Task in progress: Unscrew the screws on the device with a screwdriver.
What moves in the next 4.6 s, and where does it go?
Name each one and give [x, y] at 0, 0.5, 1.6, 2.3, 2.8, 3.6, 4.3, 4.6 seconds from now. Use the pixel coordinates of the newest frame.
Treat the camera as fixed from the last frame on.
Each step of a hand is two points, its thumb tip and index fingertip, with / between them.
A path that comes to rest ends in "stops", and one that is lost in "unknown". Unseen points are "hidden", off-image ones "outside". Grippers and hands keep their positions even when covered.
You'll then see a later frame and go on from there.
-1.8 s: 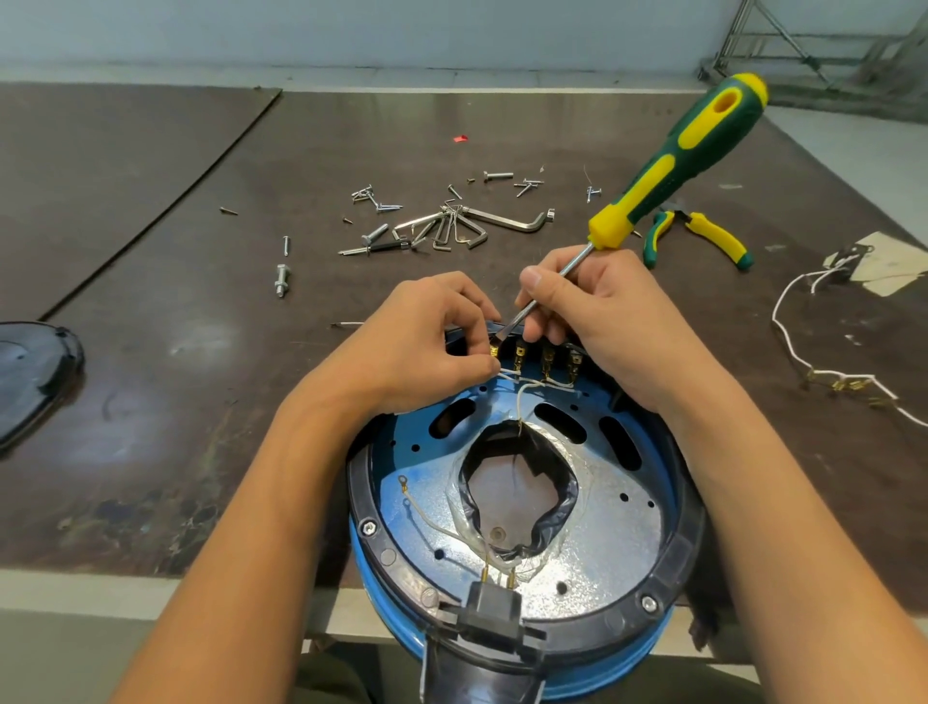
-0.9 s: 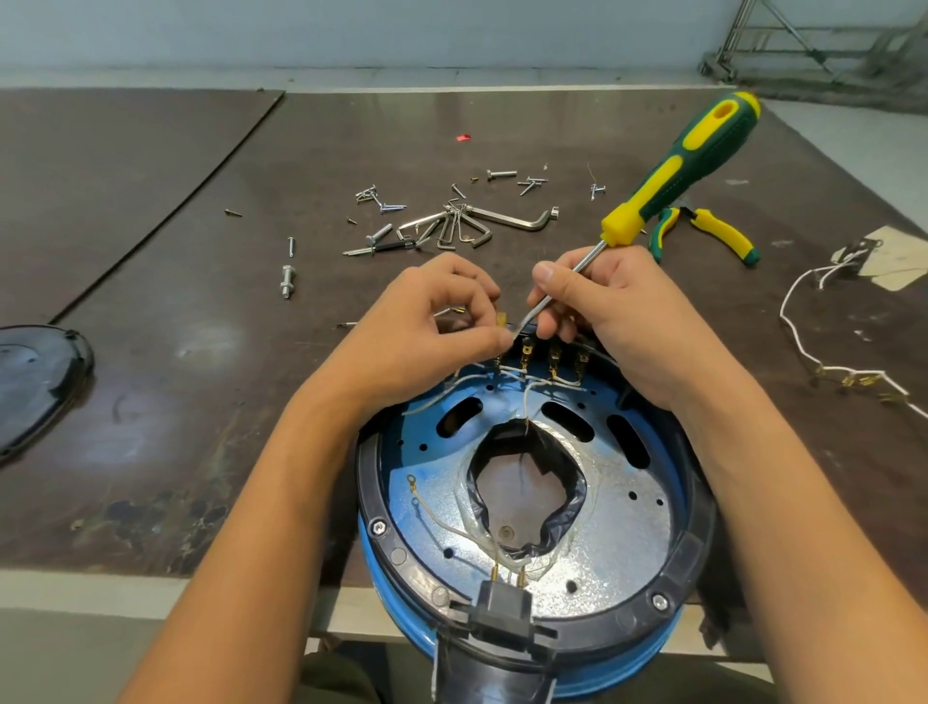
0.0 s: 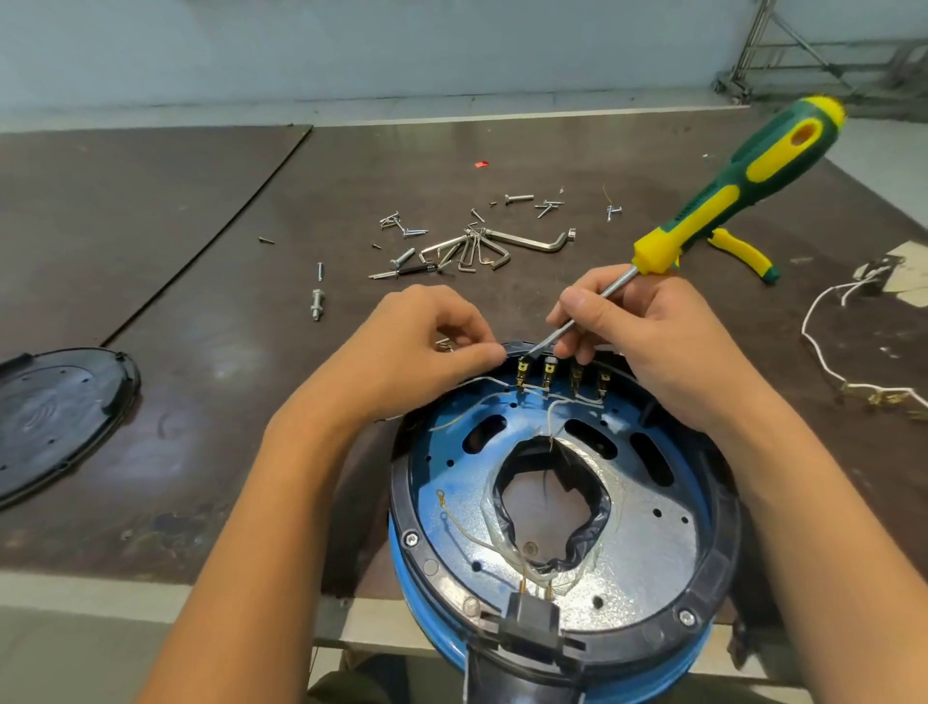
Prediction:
green and yellow screwdriver: [708, 212] [730, 315] [731, 360] [681, 326] [686, 260] [733, 263] [691, 254] [685, 240]
left hand: [502, 351]/[497, 357] [523, 390]/[515, 385] [532, 382]/[512, 389] [532, 387]/[512, 393] [530, 388]/[511, 396] [532, 391]/[513, 399] stops
right hand: [562, 294]/[557, 325] [560, 359]/[555, 353] [549, 366]/[577, 377] [528, 354]/[559, 373] [532, 318]/[570, 360] [550, 315]/[584, 357] [533, 313]/[574, 361] [530, 306]/[547, 350]

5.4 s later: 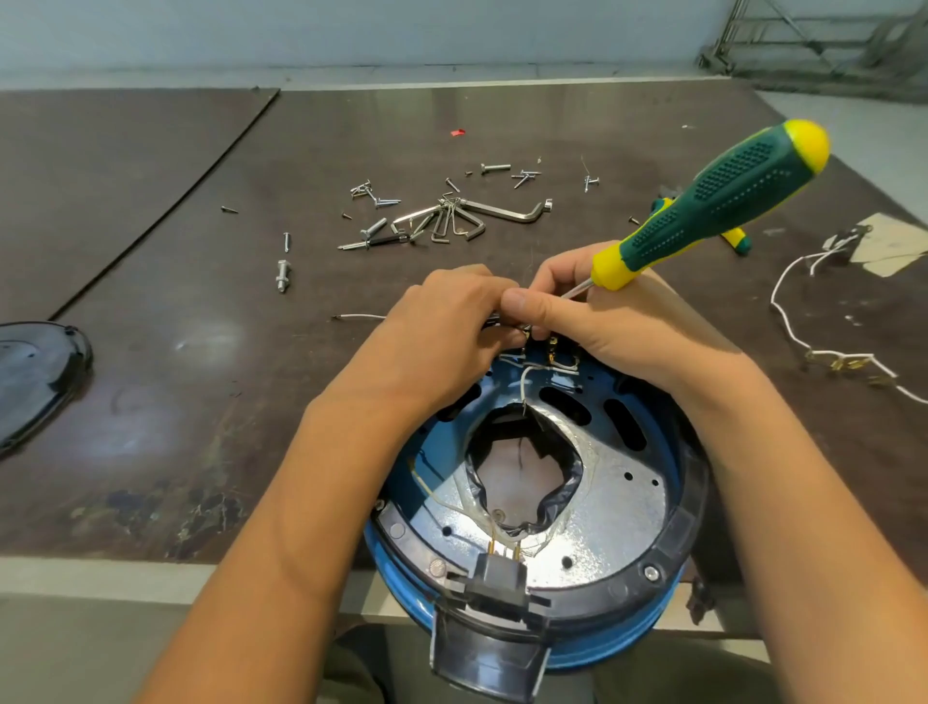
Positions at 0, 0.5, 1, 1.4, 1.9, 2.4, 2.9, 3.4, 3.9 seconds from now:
green and yellow screwdriver: [674, 226] [699, 276] [694, 309] [679, 247] [703, 258] [703, 248] [707, 253] [719, 259] [707, 257]
left hand: [518, 328]/[525, 324] [521, 341]/[497, 324] [510, 353]/[487, 359] [507, 356]/[492, 356] [504, 356]/[497, 362] [502, 360]/[496, 365] [500, 363]/[495, 371] [492, 362]/[488, 375] [498, 368]/[492, 378]
right hand: [499, 299]/[531, 324] [567, 286]/[571, 328] [559, 280]/[552, 338] [551, 249]/[553, 316] [573, 257]/[566, 315] [593, 251]/[575, 306] [598, 244]/[579, 303] [602, 251]/[594, 303] [599, 251]/[592, 306]

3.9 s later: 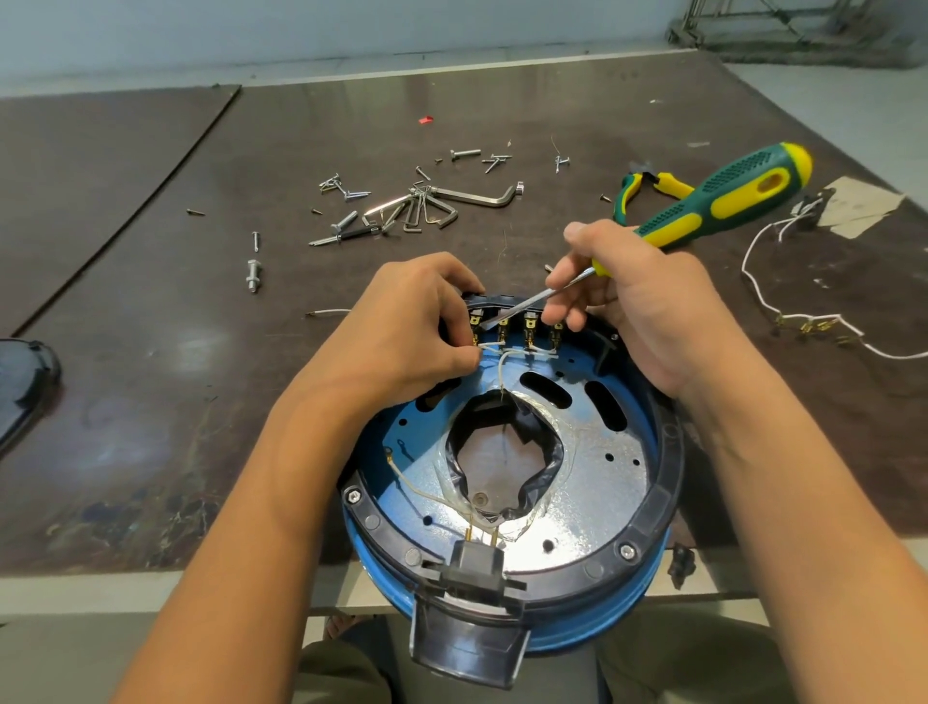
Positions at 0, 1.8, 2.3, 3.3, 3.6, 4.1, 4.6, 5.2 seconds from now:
green and yellow screwdriver: [667, 226] [718, 279] [722, 253] [722, 305] [721, 298] [722, 246] [728, 246] [728, 311]
left hand: [473, 353]/[466, 363] [497, 343]/[497, 345] [495, 346]/[495, 350] [499, 347]/[496, 352] stops
right hand: [563, 228]/[558, 282] [585, 265]/[575, 325] [603, 245]/[585, 298] [593, 283]/[585, 337] [587, 282]/[583, 338] [598, 256]/[598, 300] [612, 247]/[624, 291] [601, 283]/[603, 346]

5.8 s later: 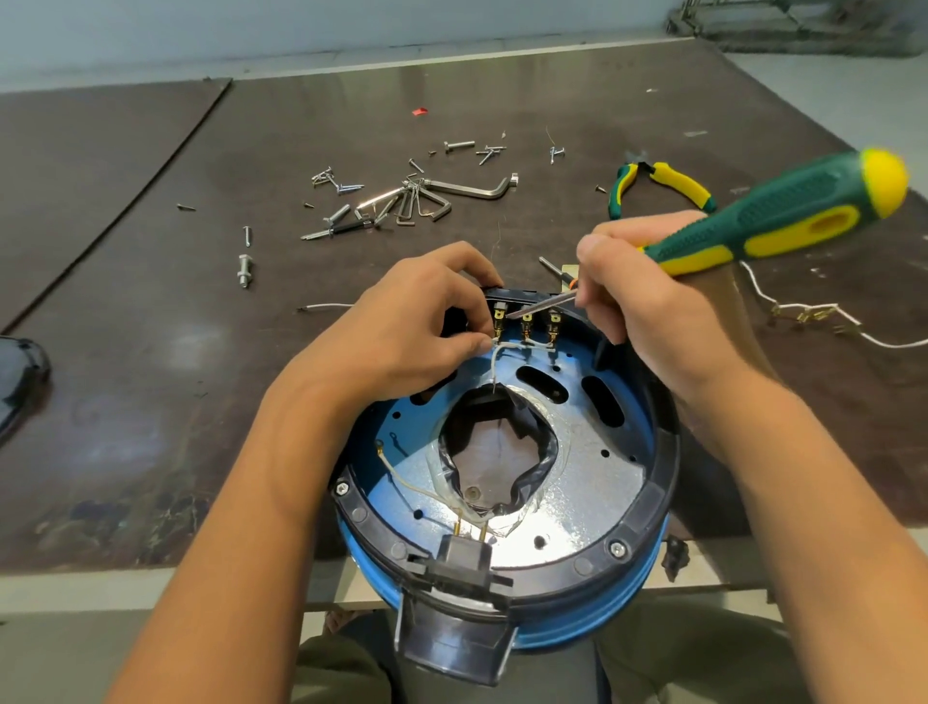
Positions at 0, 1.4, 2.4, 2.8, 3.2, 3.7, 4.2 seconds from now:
green and yellow screwdriver: [713, 240] [754, 240] [791, 307] [754, 319] [747, 241] [760, 228] [821, 276]
white wire with brass connectors: [500, 345] [501, 343] [502, 343] [536, 341] [531, 340] [532, 348] [538, 343]
left hand: [494, 342]/[490, 350] [475, 283]/[475, 289] [527, 313]/[503, 321] [537, 336]/[527, 343] [527, 339]/[526, 346] [527, 351]/[526, 361] [534, 344]/[528, 357]
right hand: [583, 253]/[589, 310] [631, 241]/[640, 283] [648, 302]/[625, 328] [623, 305]/[599, 335] [613, 267]/[599, 305] [630, 261]/[623, 282] [670, 287]/[658, 326]

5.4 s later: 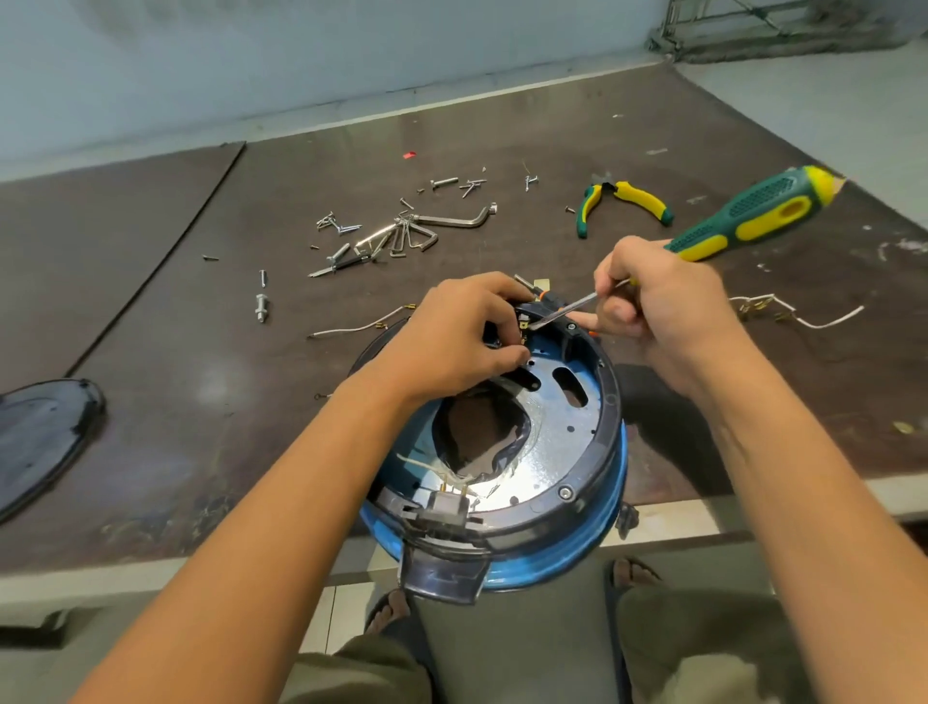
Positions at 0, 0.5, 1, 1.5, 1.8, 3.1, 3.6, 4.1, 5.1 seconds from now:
green and yellow screwdriver: [703, 240] [702, 268] [705, 250] [697, 294] [684, 306] [655, 271] [681, 265] [627, 287] [684, 284]
left hand: [524, 353]/[514, 358] [518, 356]/[511, 361] [514, 359]/[505, 366] [428, 290]/[409, 293] [476, 314]/[467, 306] [527, 353]/[520, 357] [523, 355]/[521, 360] stops
right hand: [604, 276]/[601, 288] [601, 289]/[601, 318] [607, 279]/[610, 295] [601, 311]/[597, 338] [597, 316]/[592, 344] [575, 297]/[582, 330] [596, 295]/[600, 323] [550, 294]/[587, 324] [595, 310]/[611, 343]

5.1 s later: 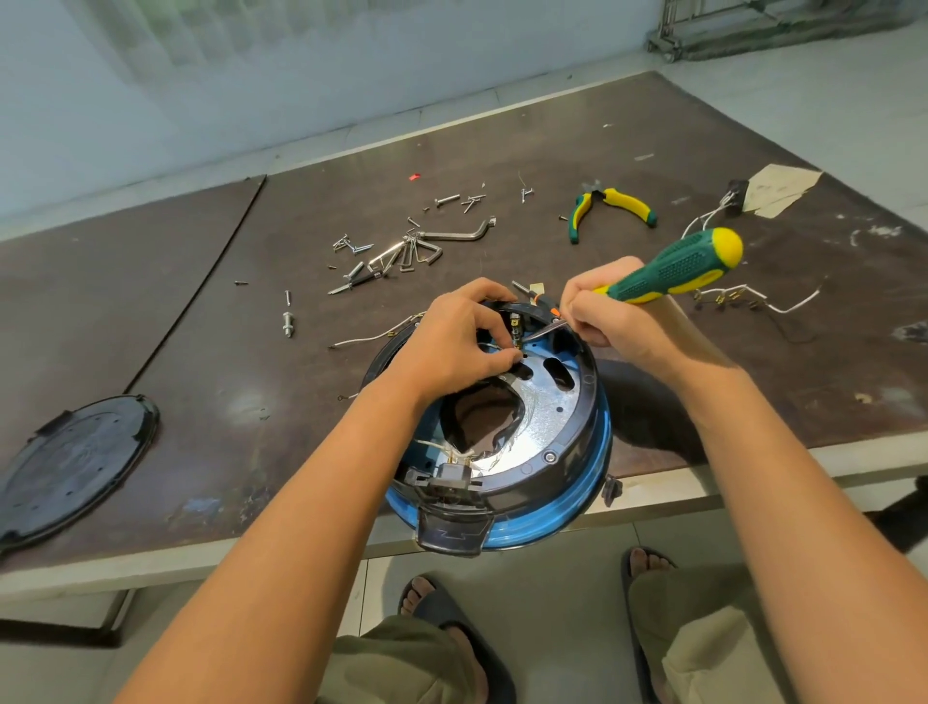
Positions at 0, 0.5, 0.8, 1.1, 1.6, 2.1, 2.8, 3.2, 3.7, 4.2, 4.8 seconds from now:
green and yellow screwdriver: [645, 282] [612, 283] [593, 284] [575, 285] [580, 256] [581, 244] [590, 257] [593, 254] [607, 252] [613, 253] [640, 247]
left hand: [517, 358]/[509, 357] [502, 354]/[489, 350] [504, 352]/[495, 351] [506, 354]/[495, 354] [495, 354]/[492, 351] [485, 353]/[489, 353] [491, 354]/[466, 351] [484, 353]/[467, 357] [478, 354]/[471, 351] [478, 359]/[480, 365] [470, 340]/[470, 343]

